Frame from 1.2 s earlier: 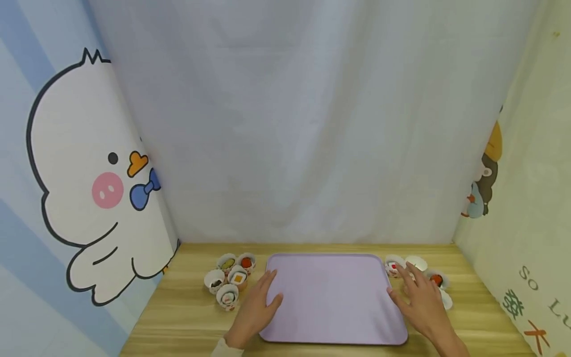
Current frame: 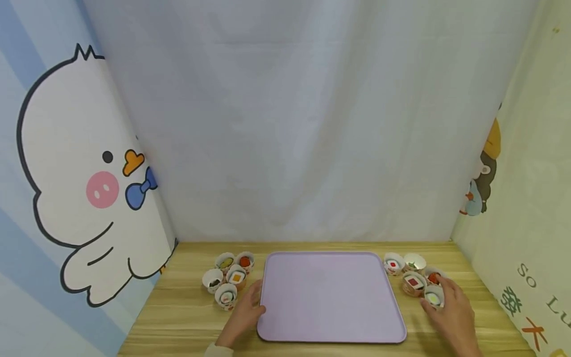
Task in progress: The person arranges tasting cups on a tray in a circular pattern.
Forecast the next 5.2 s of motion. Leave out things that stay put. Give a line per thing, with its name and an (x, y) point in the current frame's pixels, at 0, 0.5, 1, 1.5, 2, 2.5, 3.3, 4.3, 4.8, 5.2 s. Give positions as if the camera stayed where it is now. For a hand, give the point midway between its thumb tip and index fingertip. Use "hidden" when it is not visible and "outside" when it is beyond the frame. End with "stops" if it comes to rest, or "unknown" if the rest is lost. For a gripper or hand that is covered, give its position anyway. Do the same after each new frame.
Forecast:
small white cup with pale green-topped sushi: (434, 297) (434, 297) (434, 297) (436, 298) (435, 299) (435, 301) (428, 295) (370, 259) (350, 252) (337, 253)
right hand: (418, 281) (424, 282) (429, 284) (423, 287) (420, 290) (418, 290) (412, 285) (361, 255) (340, 248) (330, 249)

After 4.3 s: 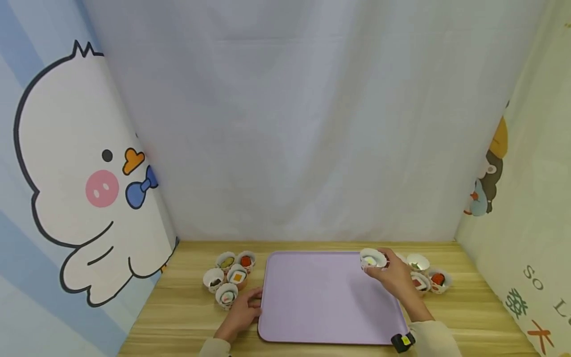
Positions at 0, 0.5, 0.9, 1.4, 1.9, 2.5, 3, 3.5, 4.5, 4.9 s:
small white cup with pale green-topped sushi: (373, 260) (352, 253) (340, 254) (330, 255) (324, 255) stops
right hand: (363, 255) (342, 248) (332, 249) (323, 252) (319, 252) (321, 249) (330, 246) (355, 244) (416, 252) (434, 256)

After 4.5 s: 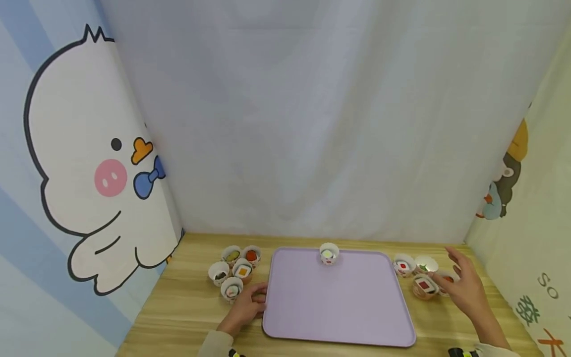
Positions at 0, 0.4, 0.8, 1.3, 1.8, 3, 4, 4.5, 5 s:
small white cup with orange-red roe sushi: (445, 280) (445, 280) (445, 280) (445, 280) (449, 283) (451, 279) (457, 257) (440, 251) (408, 254)
right hand: (426, 254) (444, 259) (450, 264) (439, 270) (432, 273) (433, 269) (440, 248) (423, 243) (394, 246)

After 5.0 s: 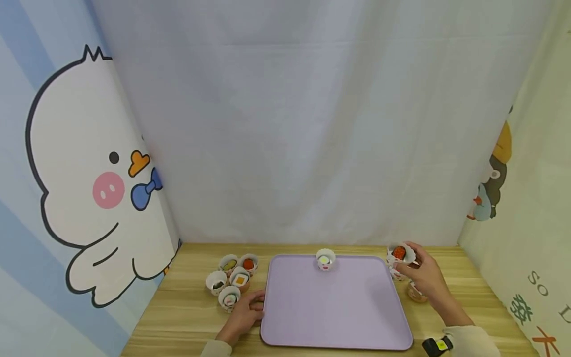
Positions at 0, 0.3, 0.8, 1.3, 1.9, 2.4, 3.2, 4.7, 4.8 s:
small white cup with orange-red roe sushi: (401, 256) (384, 259) (360, 262) (348, 266) stops
right hand: (388, 249) (371, 252) (351, 256) (339, 260) (338, 262) (338, 260) (345, 250) (398, 251) (403, 252)

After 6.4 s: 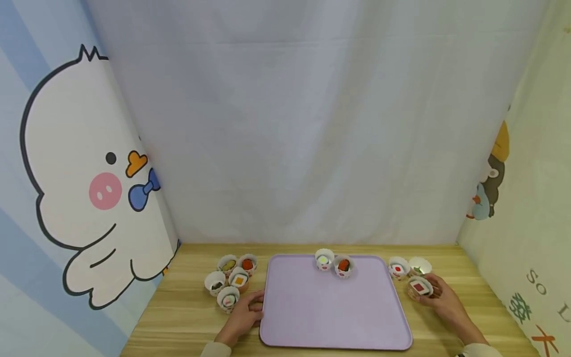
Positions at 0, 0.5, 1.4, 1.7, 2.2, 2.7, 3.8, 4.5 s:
small cup with square red-centered sushi roll: (420, 288) (420, 288) (428, 289) (435, 287) (430, 280) (408, 281) (365, 278) (359, 281)
right hand: (409, 279) (405, 279) (410, 280) (418, 278) (413, 272) (393, 273) (354, 271) (349, 274)

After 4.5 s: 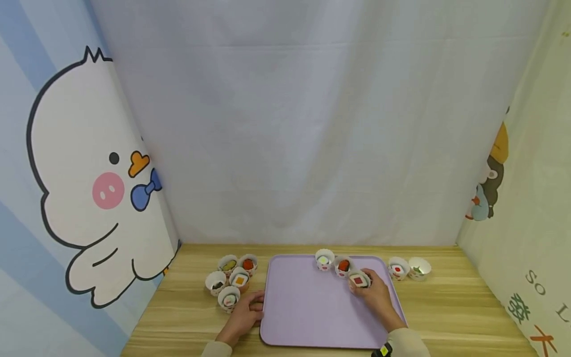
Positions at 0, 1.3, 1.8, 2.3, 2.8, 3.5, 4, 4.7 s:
right hand: (349, 274) (351, 266) (366, 255) (387, 250) (407, 244) (415, 253) (413, 259) (407, 261)

